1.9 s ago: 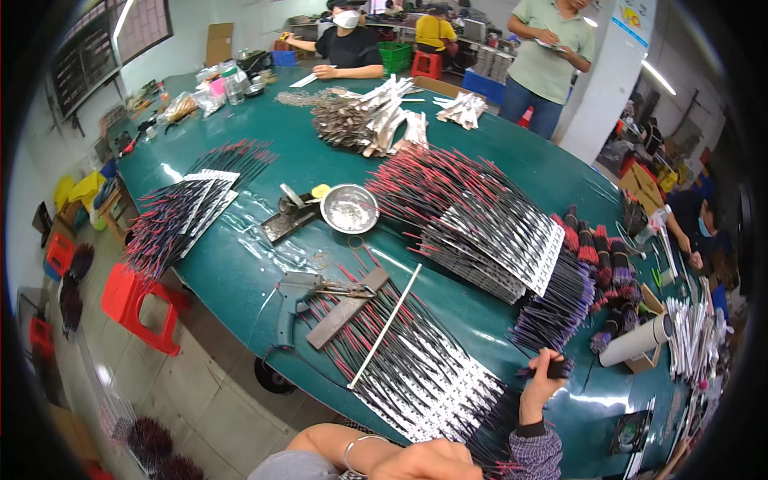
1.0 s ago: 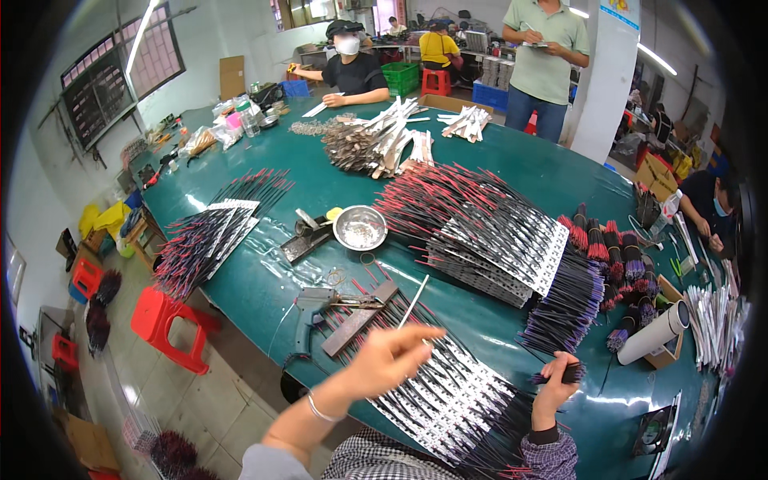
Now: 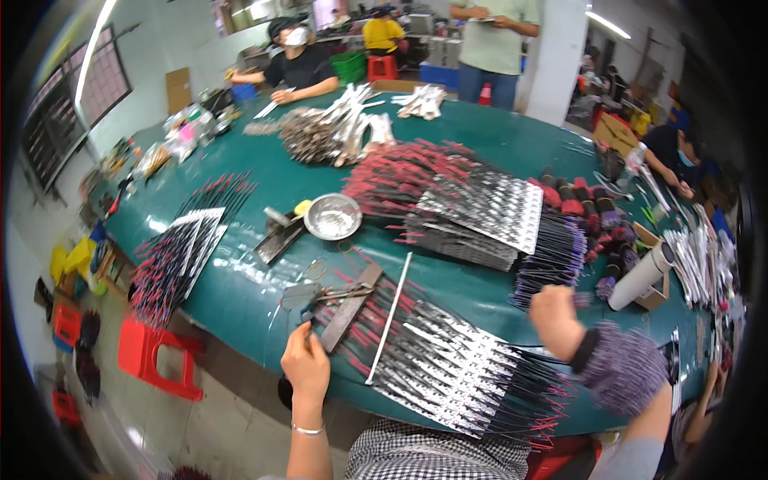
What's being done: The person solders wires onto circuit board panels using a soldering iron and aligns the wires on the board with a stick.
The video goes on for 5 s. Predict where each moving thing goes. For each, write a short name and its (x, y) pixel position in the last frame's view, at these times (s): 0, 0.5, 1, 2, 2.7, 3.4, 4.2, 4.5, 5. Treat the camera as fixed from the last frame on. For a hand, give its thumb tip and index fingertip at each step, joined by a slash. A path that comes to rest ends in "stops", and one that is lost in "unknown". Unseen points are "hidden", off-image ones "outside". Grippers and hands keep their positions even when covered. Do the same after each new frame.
green soldering gun: (307, 296) (304, 303) (295, 300) (421, 357) (462, 347) (454, 351) (465, 351) (435, 354) (462, 351)
handful of purple-tipped black wires: (566, 302) (529, 314) (517, 356) (517, 362) stops
left hand: (311, 336)/(307, 324) (305, 339)/(296, 330) (288, 322)/(268, 317) (410, 403)/(398, 372) (444, 391)/(439, 379) (437, 395)/(432, 383) (443, 394)/(439, 386) (425, 397)/(418, 381) (443, 394)/(439, 383)
right hand: (549, 309)/(549, 299) (509, 328)/(511, 321) (501, 352)/(494, 333) (498, 360)/(495, 344) stops

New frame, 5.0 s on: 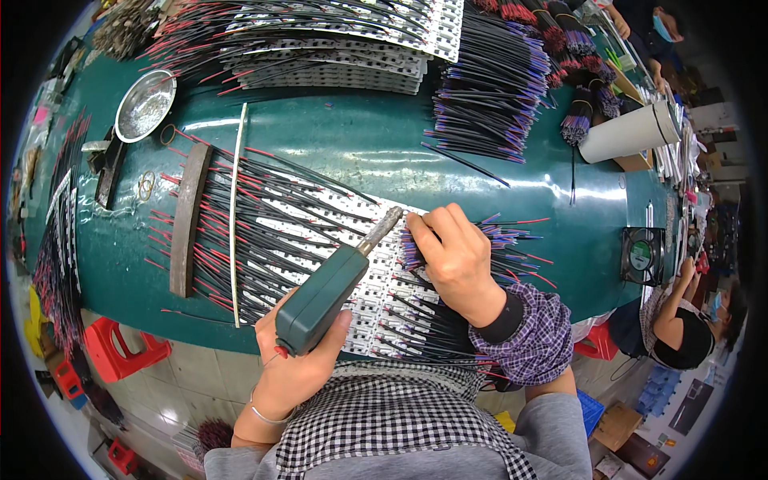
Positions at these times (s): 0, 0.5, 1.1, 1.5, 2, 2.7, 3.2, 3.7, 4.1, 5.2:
green soldering gun: (340, 272) (341, 274) hidden (49, 160) (89, 231) (244, 246) (270, 251) (279, 259) (281, 273) (335, 286)
handful of purple-tipped black wires: (451, 242) (451, 243) (466, 243) (467, 252) (443, 250) (442, 249) (443, 250) (448, 251) (452, 254) (453, 254)
left hand: (346, 316)/(336, 300) (346, 323)/(333, 309) (56, 275)/(37, 258) (55, 204)/(45, 210) (114, 287)/(108, 251) (278, 298)/(267, 270) (304, 302)/(290, 283) (313, 306)/(298, 288) (313, 320)/(288, 280) (339, 328)/(331, 311)
right hand: (423, 241)/(417, 217) (424, 241)/(418, 219) (434, 240)/(429, 219) (430, 249)/(413, 210) (416, 243)/(402, 214) (422, 249)/(400, 221) (422, 252)/(401, 225) (421, 249)/(405, 226) (425, 252)/(408, 230) (423, 253)/(415, 235)

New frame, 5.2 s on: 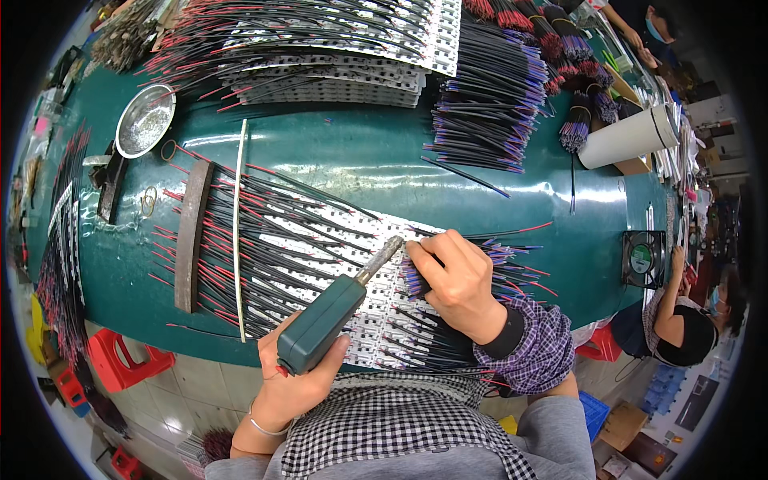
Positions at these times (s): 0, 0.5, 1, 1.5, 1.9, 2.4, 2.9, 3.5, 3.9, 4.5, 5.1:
green soldering gun: (338, 300) (324, 314) (340, 311) (326, 329) (321, 314) (301, 286) (280, 261) (280, 258) (282, 258) (281, 259) (273, 254)
handful of purple-tipped black wires: (454, 266) (454, 268) (452, 267) (451, 272) (454, 265) (446, 268) (446, 263) (448, 262) (534, 263) (517, 194) (667, 445)
left hand: (343, 341)/(335, 325) (335, 346)/(327, 328) (341, 346)/(337, 335) (331, 357)/(327, 343) (336, 349)/(326, 333) (330, 326)/(316, 315) (312, 300)/(303, 297) (309, 292)/(304, 293) (311, 289)/(308, 299) (310, 290)/(307, 301) (304, 285)/(300, 281)
right hand: (424, 266)/(416, 248) (422, 268)/(418, 248) (424, 266)/(417, 249) (419, 270)/(416, 253) (422, 266)/(418, 248) (420, 269)/(406, 253) (420, 262)/(406, 247) (421, 260)/(404, 244) (509, 249)/(503, 233) (488, 172)/(483, 172) outside

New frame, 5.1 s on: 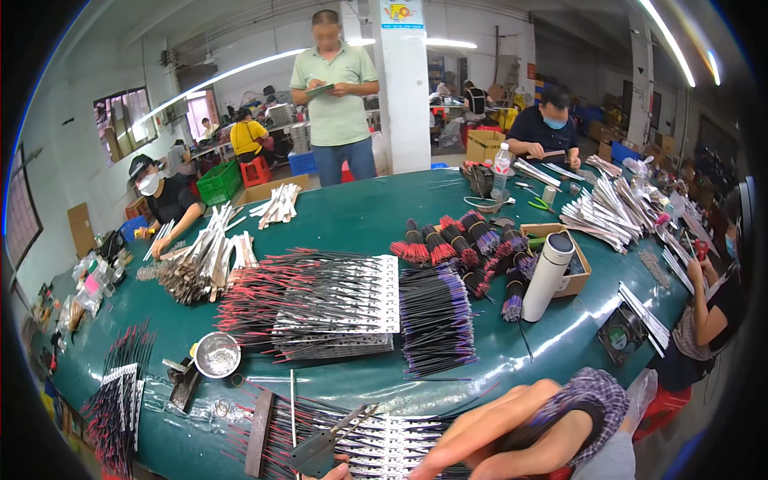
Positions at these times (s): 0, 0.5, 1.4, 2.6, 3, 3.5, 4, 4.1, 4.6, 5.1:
handful of purple-tipped black wires: (502, 440) (516, 442) (471, 474) outside outside outside outside outside outside (458, 377)
right hand: (476, 471)/(436, 462) outside outside outside outside outside outside outside outside (435, 369)/(433, 376)

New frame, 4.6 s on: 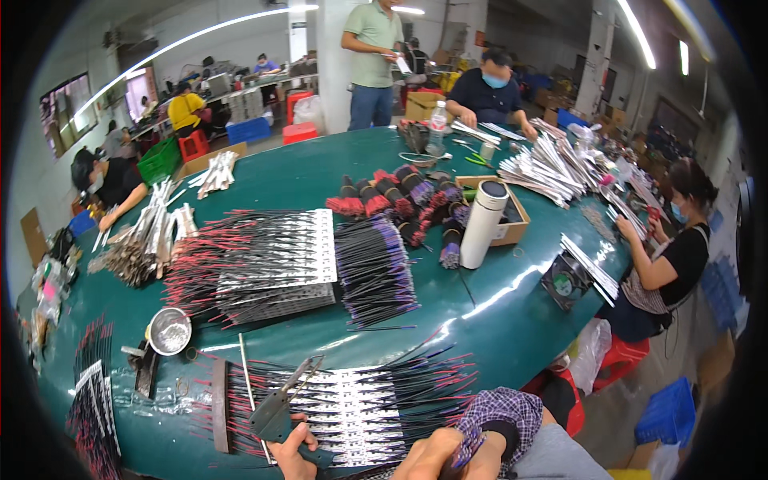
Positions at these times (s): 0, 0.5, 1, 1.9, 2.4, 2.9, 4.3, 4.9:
green soldering gun: (275, 409) (274, 411) (272, 419) (289, 446) (323, 446) (334, 445) (334, 449) (329, 451)
handful of purple-tipped black wires: (467, 444) (396, 326) (390, 335) (395, 395) stops
left hand: (300, 425)/(294, 418) (297, 426)/(291, 419) (296, 432)/(291, 425) (317, 471)/(291, 448) (337, 465)/(328, 458) stops
right hand: outside (372, 319)/(372, 327) (370, 330)/(374, 333) (386, 397)/(362, 384) (380, 404)/(364, 391) stops

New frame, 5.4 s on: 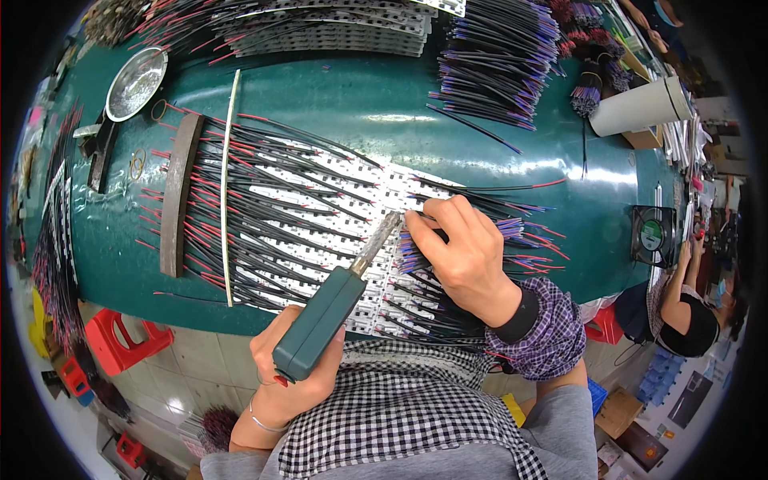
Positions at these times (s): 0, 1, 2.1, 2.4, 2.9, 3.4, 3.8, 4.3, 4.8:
green soldering gun: (337, 295) (301, 308) (332, 305) (313, 314) (333, 312) (298, 322) (291, 319) (316, 322) (330, 321)
handful of purple-tipped black wires: (456, 244) (456, 262) (446, 262) (447, 263) (449, 261) (449, 262) (454, 275) (441, 274) (440, 274)
left hand: (333, 332)/(333, 319) (323, 344)/(310, 323) (332, 341)/(330, 327) (322, 347)/(316, 330) (331, 347)/(328, 337) (317, 353)/(309, 336) (317, 358)/(301, 327) (325, 352)/(315, 335) (330, 354)/(327, 344)
right hand: (422, 238)/(417, 216) (432, 256)/(415, 221) (419, 257)/(413, 234) (420, 258)/(414, 236) (420, 257)/(414, 236) (419, 258)/(414, 237) (430, 268)/(415, 230) (417, 271)/(410, 244) (417, 271)/(409, 245)

